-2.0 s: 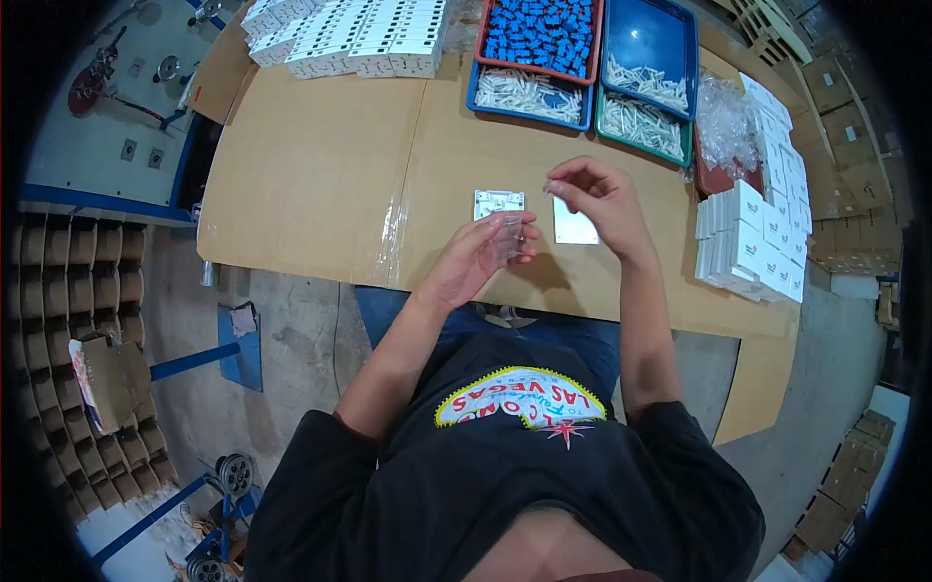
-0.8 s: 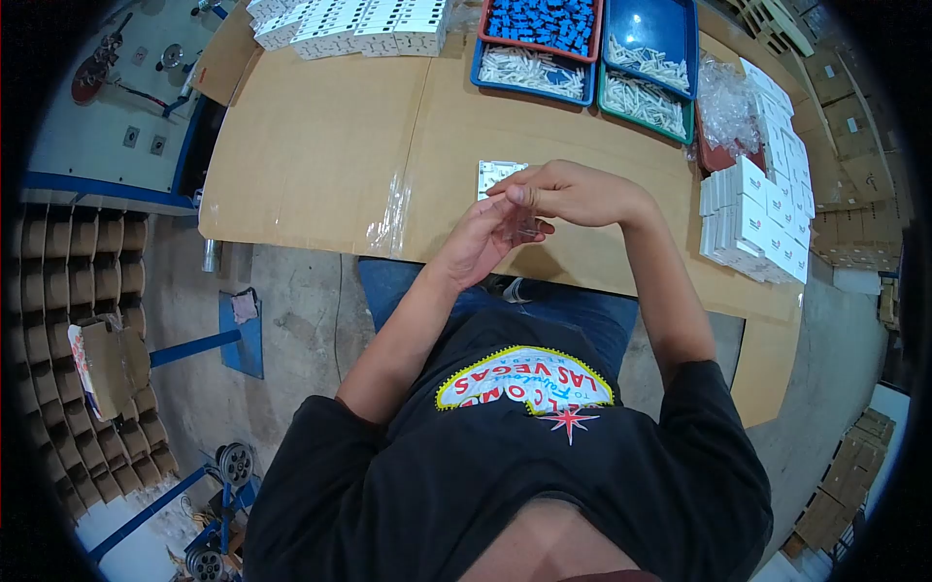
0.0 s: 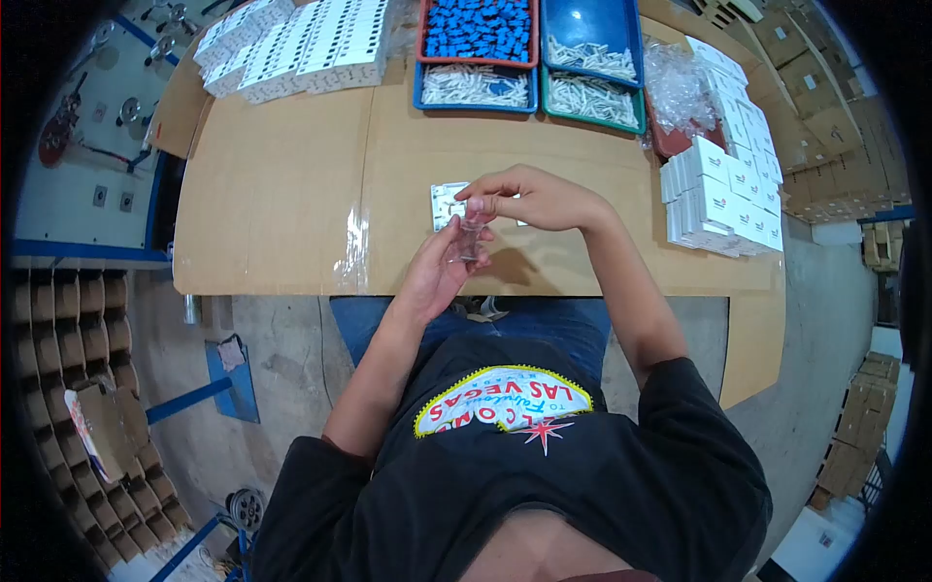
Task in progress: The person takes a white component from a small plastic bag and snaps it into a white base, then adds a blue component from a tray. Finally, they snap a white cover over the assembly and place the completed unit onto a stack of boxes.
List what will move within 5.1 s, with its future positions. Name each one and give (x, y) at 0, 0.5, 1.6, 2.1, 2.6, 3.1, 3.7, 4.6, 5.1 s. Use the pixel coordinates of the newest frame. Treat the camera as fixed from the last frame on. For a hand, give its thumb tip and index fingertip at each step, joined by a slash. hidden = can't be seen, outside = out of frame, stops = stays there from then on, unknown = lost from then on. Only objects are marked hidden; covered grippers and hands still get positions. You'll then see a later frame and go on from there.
small clear plastic bag: (467, 237) (477, 242) (464, 227) (460, 225) (454, 233) (454, 236) (450, 242) (455, 241) (463, 255)
small white plastic piece: hidden hidden (554, 120) (484, 191) (462, 206) (455, 224) (453, 248) (454, 257) (460, 265)
left hand: (450, 219)/(483, 219) (465, 219)/(494, 215) (444, 206)/(481, 205) (439, 203)/(477, 202) (431, 212)/(470, 211) (437, 215)/(469, 214) (432, 216)/(462, 214) (437, 223)/(470, 222) (453, 235)/(485, 237)
right hand: (472, 208)/(465, 210) (589, 93)/(583, 86) (556, 119)/(553, 113) (486, 194)/(481, 188) (472, 203)/(475, 195) (472, 219)/(464, 214) (445, 220)/(447, 226) (457, 180)/(459, 189) (506, 87)/(509, 84)

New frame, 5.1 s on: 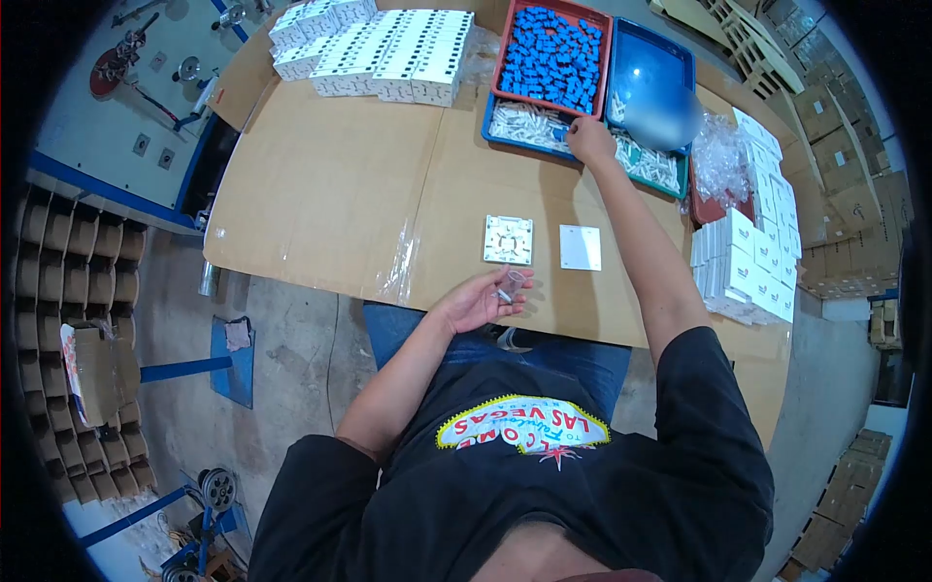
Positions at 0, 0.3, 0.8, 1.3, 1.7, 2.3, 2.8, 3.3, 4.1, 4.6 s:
small white plastic piece: hidden hidden (576, 131) (550, 238) (529, 260) hidden hidden hidden hidden hidden
right hand: (568, 135)/(571, 132) (566, 135)/(570, 128) (572, 121)/(572, 125) (550, 232)/(544, 226) (529, 260)/(528, 255) (513, 267)/(514, 272) (532, 247)/(528, 243) (651, 130)/(654, 130) (644, 119)/(650, 122) (652, 113)/(656, 117)

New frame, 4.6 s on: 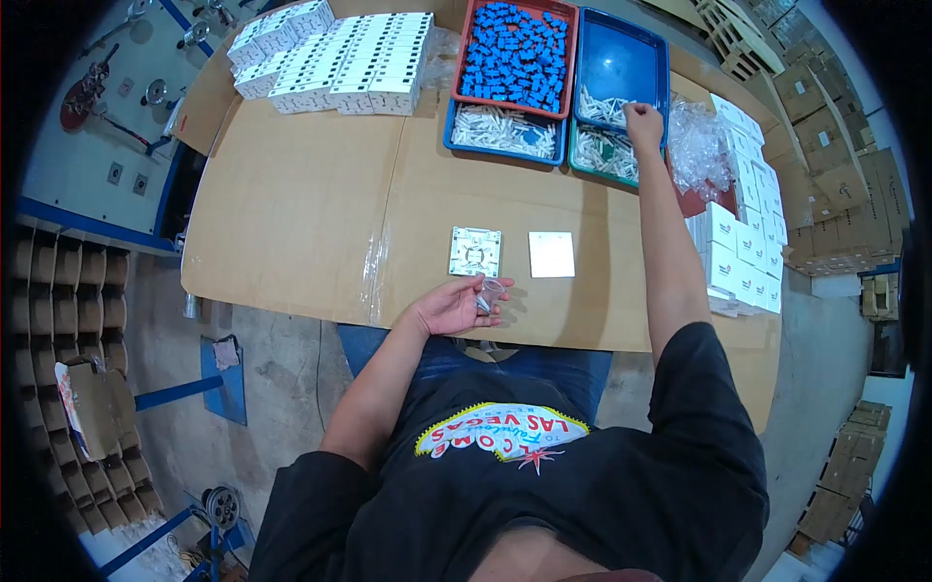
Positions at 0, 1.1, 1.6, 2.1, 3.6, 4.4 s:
small white plastic piece: (626, 109) (494, 290) hidden hidden hidden hidden
right hand: (624, 106)/(629, 109) (503, 289)/(497, 284) (489, 289)/(485, 294) (546, 231)/(538, 231) (618, 148)/(630, 146) (642, 137)/(643, 136)

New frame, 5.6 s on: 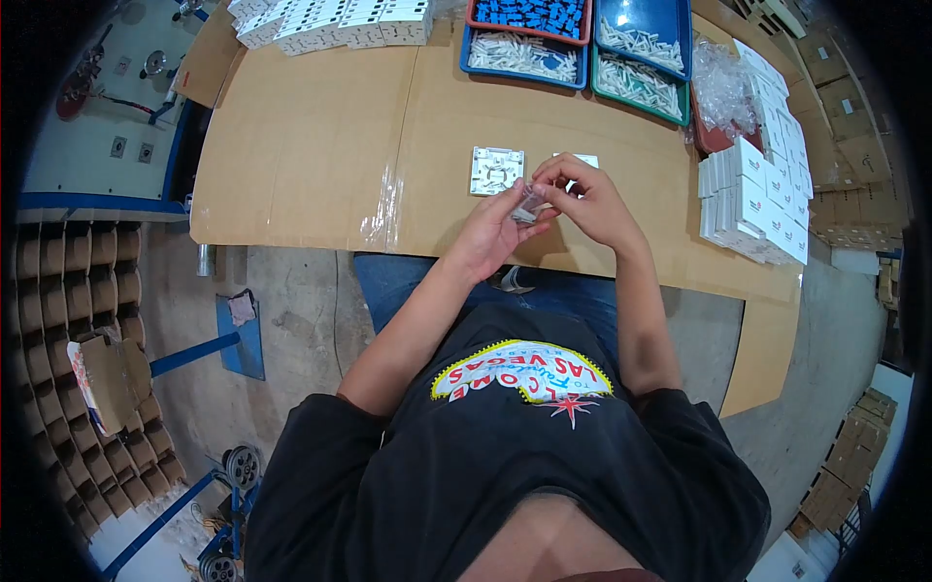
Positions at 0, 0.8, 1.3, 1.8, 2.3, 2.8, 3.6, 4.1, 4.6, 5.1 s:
left hand: (516, 179)/(544, 186) (517, 182)/(523, 180) stops

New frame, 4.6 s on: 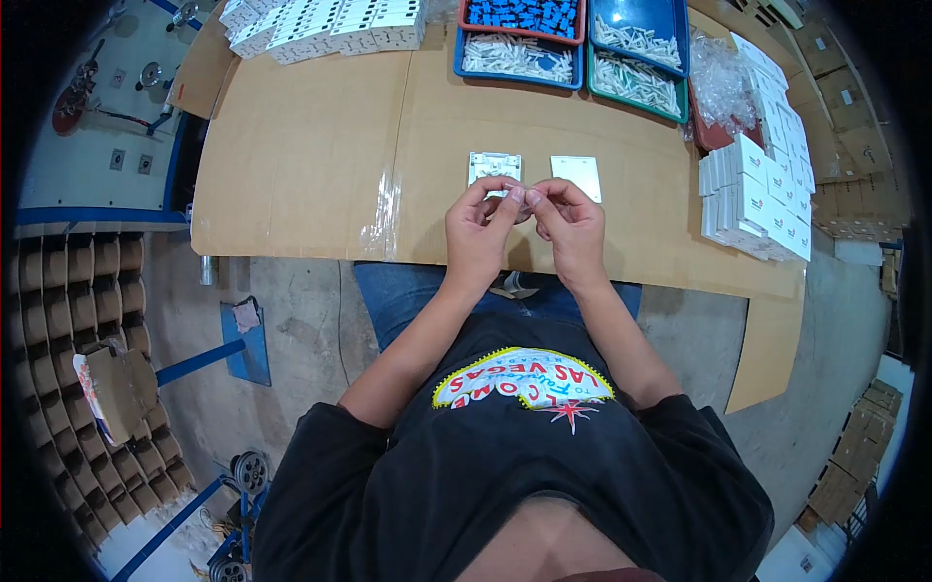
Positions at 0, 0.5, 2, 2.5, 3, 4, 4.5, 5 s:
small clear plastic bag: (524, 205) (522, 201) (520, 205) (520, 196) (521, 212) (495, 183) (499, 190) (501, 192)
left hand: (519, 193)/(518, 185) (514, 192)/(514, 183) (515, 193)/(516, 186) (500, 192)/(520, 198) (513, 215)/(515, 205) (488, 183)/(485, 169) (491, 191)/(483, 181) (492, 194)/(481, 186)
right hand: (533, 197)/(529, 192) (532, 195)/(524, 188) (536, 197)/(536, 194) (548, 197)/(543, 186) (529, 220)/(524, 202) (512, 184)/(509, 177) (515, 193)/(517, 187) (512, 196)/(514, 191)

